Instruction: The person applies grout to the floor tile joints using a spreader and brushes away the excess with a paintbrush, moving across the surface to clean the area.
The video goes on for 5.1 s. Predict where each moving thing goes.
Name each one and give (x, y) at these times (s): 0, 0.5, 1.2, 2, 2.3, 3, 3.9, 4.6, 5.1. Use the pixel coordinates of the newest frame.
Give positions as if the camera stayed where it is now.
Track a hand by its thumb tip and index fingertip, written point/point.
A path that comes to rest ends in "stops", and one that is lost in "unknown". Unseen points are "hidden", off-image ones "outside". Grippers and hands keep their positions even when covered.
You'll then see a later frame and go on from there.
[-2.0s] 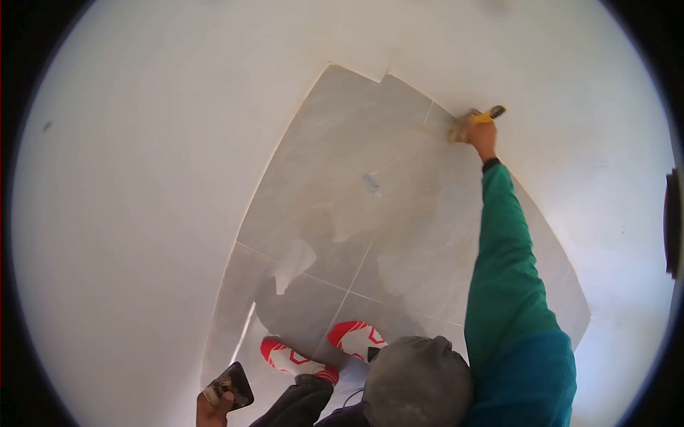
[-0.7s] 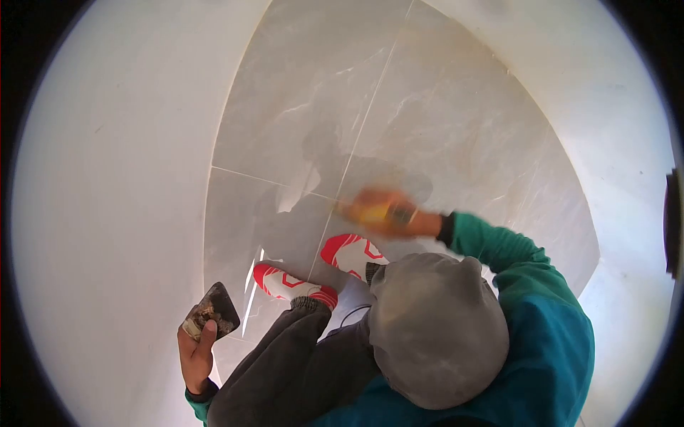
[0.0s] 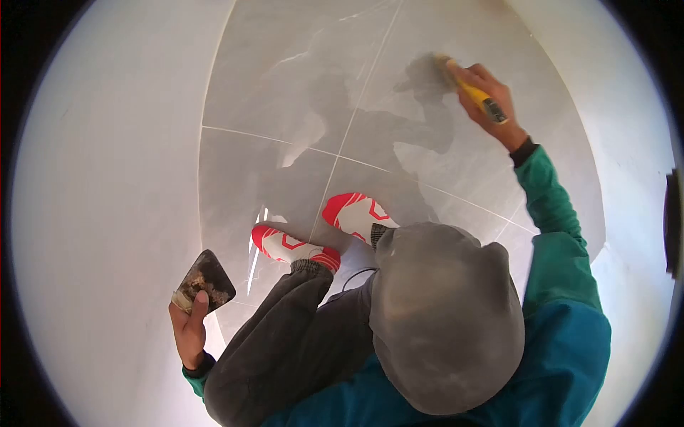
yellow-handled paintbrush: (468, 88) (445, 177) (330, 209) outside (234, 192) (238, 34) outside outside outside
dark grout spreader: (204, 284) (205, 284) (202, 283) (204, 290) (207, 289) (211, 295) (210, 284) (209, 287) (204, 270)
left hand: (199, 292)/(202, 279) (198, 293)/(198, 281) (201, 291)/(204, 279) (202, 295)/(209, 292) (206, 294)/(211, 291) (212, 300)/(216, 297) (211, 291)/(213, 278) (209, 293)/(210, 282) (202, 279)/(202, 268)
right hand: (451, 105)/(448, 90) (433, 181)/(424, 169) (340, 217)/(321, 208) outside (237, 181)/(238, 170) (234, 45)/(230, 42) outside outside outside

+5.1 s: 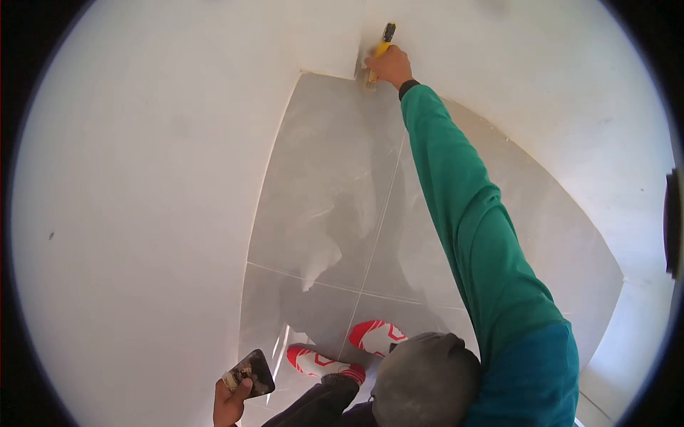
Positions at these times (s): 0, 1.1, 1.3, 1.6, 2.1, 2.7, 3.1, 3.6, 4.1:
yellow-handled paintbrush: (377, 56) (413, 122) (454, 115) (405, 151) (266, 315) (269, 312) (427, 124) (441, 231) (408, 296)
dark grout spreader: (250, 375) (246, 380) (248, 380) (248, 379) (249, 380) (251, 383) (234, 283) (249, 231) (275, 186)
left hand: (249, 381)/(247, 372) (245, 387)/(244, 377) (244, 386)/(241, 378) (246, 385)/(249, 378) (249, 385)/(253, 377) (256, 392)/(256, 383) (233, 283)/(226, 279) (249, 229)/(238, 219) (276, 189)/(276, 180)
right hand: (365, 60)/(377, 56) (403, 130)/(399, 118) (441, 122)/(436, 111) (398, 161)/(389, 148) (275, 316)/(266, 311) (277, 317)/(273, 309) (415, 131)/(408, 106) (434, 237)/(432, 192) (387, 303)/(393, 287)

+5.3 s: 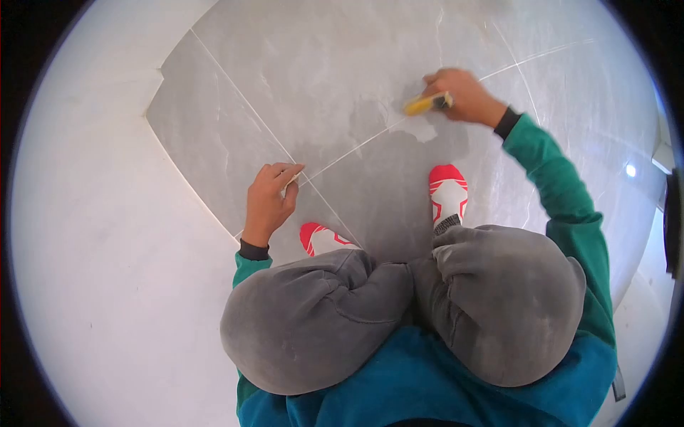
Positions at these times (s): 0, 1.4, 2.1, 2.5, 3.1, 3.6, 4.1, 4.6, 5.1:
yellow-handled paintbrush: (425, 104) (272, 66) (525, 94) (535, 228) (543, 138) (465, 8) (573, 204) (563, 173) (573, 113)
dark grout spreader: (293, 177) (239, 203) (364, 85) outside (335, 70) (452, 93) (513, 86) (485, 49) outside
left hand: (292, 181)/(302, 166) (238, 210)/(237, 198) (368, 94)/(377, 80) outside (328, 82)/(348, 60) (435, 109)/(457, 92) (512, 95)/(517, 83) outside outside
right hand: (433, 109)/(431, 100) (276, 75)/(289, 62) (512, 89)/(512, 83) (528, 223)/(540, 217) (529, 128)/(544, 113) (459, 17)/(486, 15) (569, 193)/(578, 193) (552, 160)/(560, 171) (572, 104)/(569, 101)

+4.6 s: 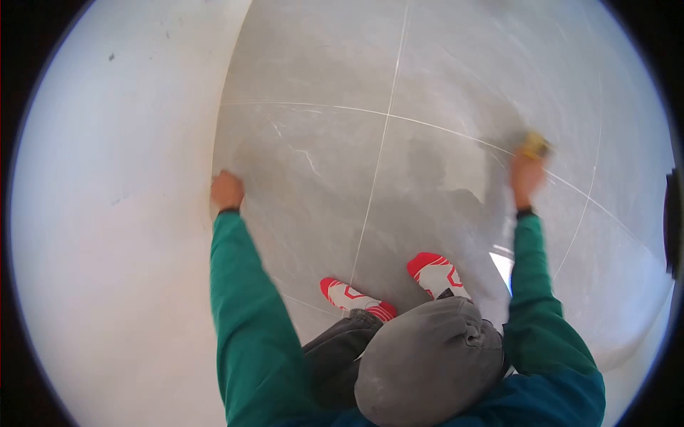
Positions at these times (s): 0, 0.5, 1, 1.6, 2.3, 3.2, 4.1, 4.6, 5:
yellow-handled paintbrush: (535, 146) (458, 121) (546, 207) (581, 159) (384, 90) (441, 100) (234, 74) (185, 100) (178, 109)
dark grout spreader: (337, 190) (271, 226) (279, 212) (261, 190) (296, 203) (195, 237) (263, 270) stops
left hand: (236, 174)/(231, 175) (266, 231)/(259, 230) (276, 207)/(269, 209) (260, 194)/(259, 185) (306, 216)/(307, 195) (188, 238)/(198, 239) (253, 271)/(263, 273) (261, 271)/(269, 275) (260, 271)/(268, 273)
right hand: (514, 147)/(532, 145) (441, 125)/(441, 118) (533, 203)/(543, 201) (563, 149)/(574, 149) (364, 104)/(373, 89) (414, 101)/(441, 114) (235, 87)/(243, 78) (191, 103)/(195, 98) (185, 120)/(189, 115)

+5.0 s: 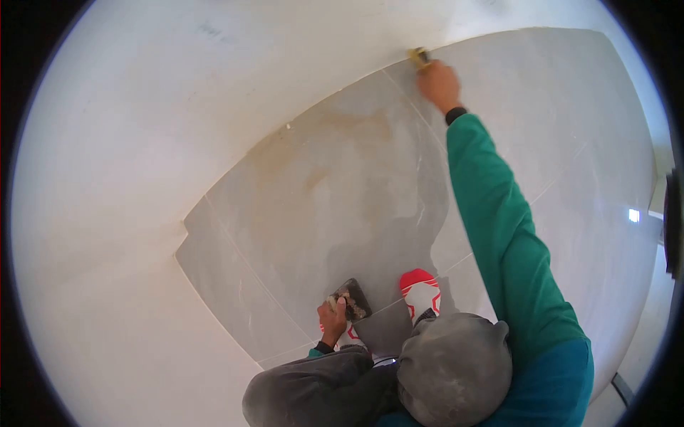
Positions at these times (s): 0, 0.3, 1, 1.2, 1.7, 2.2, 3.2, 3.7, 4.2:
yellow-handled paintbrush: (419, 58) (309, 114) (239, 214) (208, 227) (330, 133) (468, 143) (288, 157) (518, 239) (363, 150)
dark grout spreader: (349, 301) (349, 300) (351, 300) (351, 300) (240, 251) (256, 205) (310, 269) (341, 167) (384, 265)
left hand: (342, 299)/(341, 301) (342, 297)/(341, 300) (343, 298)/(340, 299) (342, 297)/(340, 300) (237, 247)/(234, 253) (252, 199)/(248, 204) (307, 285)/(306, 269) (354, 176)/(355, 165) (401, 282)/(404, 269)
right hand: (413, 76)/(418, 77) (331, 116)/(335, 113) (246, 205)/(233, 207) (213, 216)/(211, 217) (324, 138)/(315, 129) (454, 151)/(460, 146) (298, 159)/(308, 153) (505, 239)/(511, 225) (350, 157)/(363, 148)

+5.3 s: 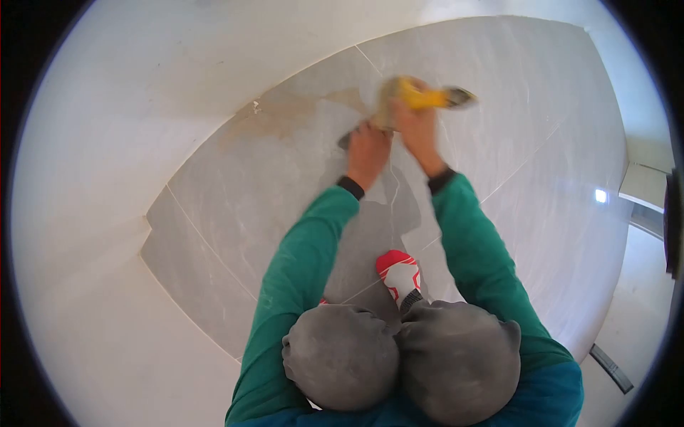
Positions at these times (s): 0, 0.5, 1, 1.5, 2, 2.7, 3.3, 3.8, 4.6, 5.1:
yellow-handled paintbrush: (415, 99) (320, 82) (377, 88) (357, 86) (419, 141) (480, 244) (523, 298) (563, 129) (522, 261) (557, 305)
dark grout spreader: (354, 136) (338, 185) (322, 112) (302, 214) (343, 260) (430, 278) (505, 171) (484, 204) (573, 136) (548, 85)
left hand: (386, 143)/(382, 134) (338, 199)/(335, 189) (318, 120)/(313, 120) (287, 206)/(286, 223) (331, 248)/(325, 259) (434, 271)/(417, 277) (503, 173)/(505, 167) (478, 228)/(487, 225) (574, 137)/(570, 131) (554, 84)/(549, 82)
right hand: (395, 100)/(407, 83) (328, 93)/(340, 84) (376, 88)/(384, 84) (355, 85)/(359, 86) (419, 140)/(421, 142) (483, 243)/(481, 232) (519, 289)/(523, 285) (549, 130)/(545, 132) (517, 266)/(516, 264) (555, 296)/(548, 297)

